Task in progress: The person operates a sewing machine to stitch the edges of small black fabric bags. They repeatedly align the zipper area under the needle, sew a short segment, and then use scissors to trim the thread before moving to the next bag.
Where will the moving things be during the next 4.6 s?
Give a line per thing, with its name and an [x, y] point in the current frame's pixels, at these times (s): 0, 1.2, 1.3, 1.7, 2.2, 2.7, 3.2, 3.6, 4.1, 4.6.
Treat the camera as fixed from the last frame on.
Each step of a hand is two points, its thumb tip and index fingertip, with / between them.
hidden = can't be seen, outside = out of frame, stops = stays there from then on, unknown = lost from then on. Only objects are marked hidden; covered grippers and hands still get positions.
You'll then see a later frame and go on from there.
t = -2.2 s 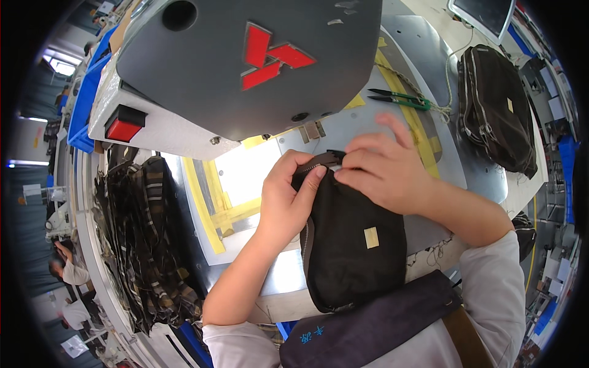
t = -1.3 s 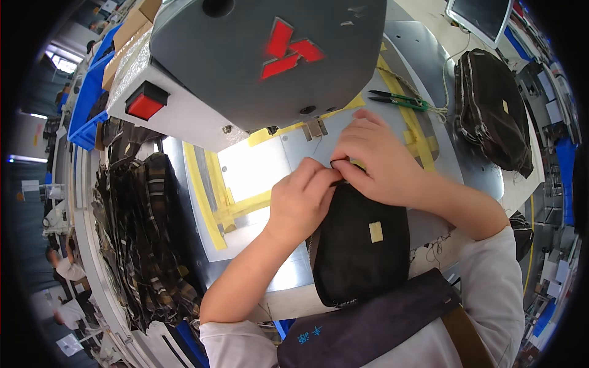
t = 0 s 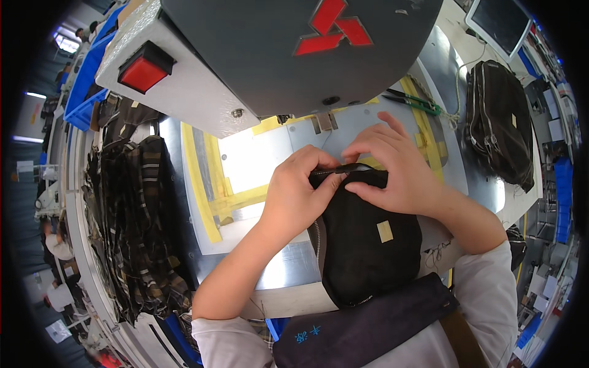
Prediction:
black zippered fabric bag: [366, 237] [361, 237] [360, 237] [361, 235] [360, 243] [359, 238] [360, 236] [360, 237] [350, 219] [352, 203]
left hand: [339, 177]/[330, 169] [345, 184]/[335, 181] [345, 184]/[335, 181] [343, 184]/[337, 177] [338, 193]/[340, 181] [344, 187]/[335, 179] [342, 184]/[334, 179] [342, 179]/[334, 176] [309, 139]/[303, 140] [308, 120]/[303, 116]
right hand: [353, 176]/[355, 165] [350, 175]/[353, 164] [348, 178]/[352, 167] [355, 178]/[356, 166] [368, 192]/[371, 200] [357, 182]/[358, 173] [353, 170]/[358, 164] [350, 168]/[354, 160] [334, 133]/[343, 131] [338, 115]/[341, 117]

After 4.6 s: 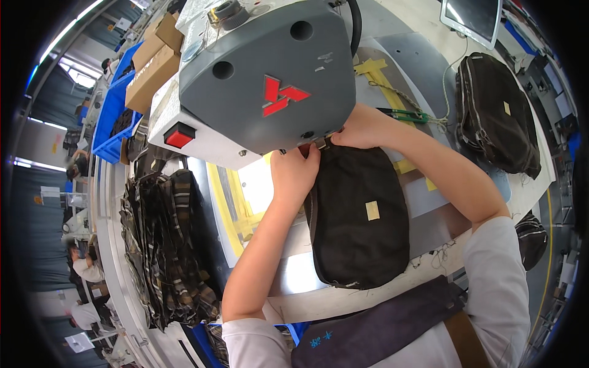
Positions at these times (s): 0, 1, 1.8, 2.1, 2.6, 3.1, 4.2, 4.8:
left hand: [312, 146]/[308, 143] [307, 173]/[322, 153] [326, 173]/[330, 149] [327, 173]/[331, 149] [320, 178]/[322, 155] stops
right hand: [338, 138]/[342, 139] [335, 143]/[340, 142] [326, 136]/[330, 133] [345, 147]/[342, 141] [349, 158]/[343, 149] stops

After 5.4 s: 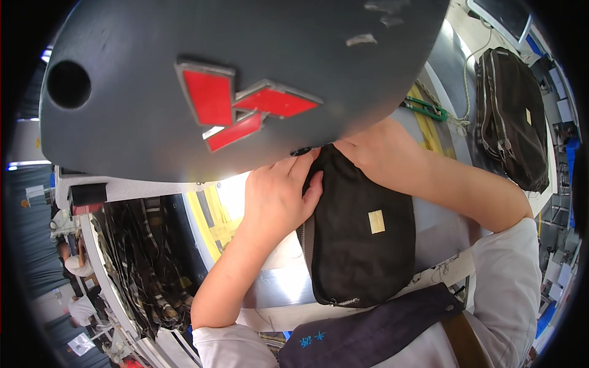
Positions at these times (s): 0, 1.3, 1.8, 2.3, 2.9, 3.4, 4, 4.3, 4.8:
left hand: [312, 175]/[315, 149] [309, 158]/[307, 137] [309, 161]/[309, 140] [310, 171]/[312, 147] [311, 176]/[313, 152] [312, 173]/[314, 148] [307, 164]/[306, 144] stops
right hand: [351, 153]/[342, 140] [346, 137]/[338, 123] [345, 140]/[338, 126] [348, 149]/[340, 132] [351, 157]/[342, 142] [351, 156]/[343, 143] [348, 145]/[345, 135] stops

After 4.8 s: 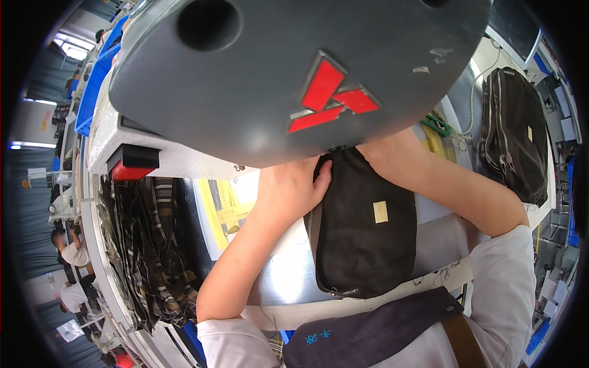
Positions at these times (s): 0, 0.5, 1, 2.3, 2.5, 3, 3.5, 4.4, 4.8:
black zippered fabric bag: [364, 220] [365, 223] [379, 226] [364, 275] [362, 275] [361, 278] [361, 280] [372, 275] [372, 276]
green thread snips: [435, 125] [435, 125] [435, 125] [397, 175] [381, 183] [374, 177] [384, 167] [391, 160] [391, 160]
left hand: [324, 163]/[321, 145] [324, 166]/[325, 146] [339, 174]/[344, 150] [341, 225]/[347, 215] [342, 226]/[347, 219] [342, 229]/[350, 224] [346, 238]/[349, 226] [354, 233]/[345, 223] [355, 240]/[348, 227]
right hand: [362, 147]/[359, 138] [364, 150]/[361, 141] [378, 154]/[367, 137] [402, 170]/[403, 154] [382, 185]/[389, 170] [374, 180]/[384, 168] [375, 173]/[388, 160] [361, 206]/[363, 213] [366, 204]/[366, 214]

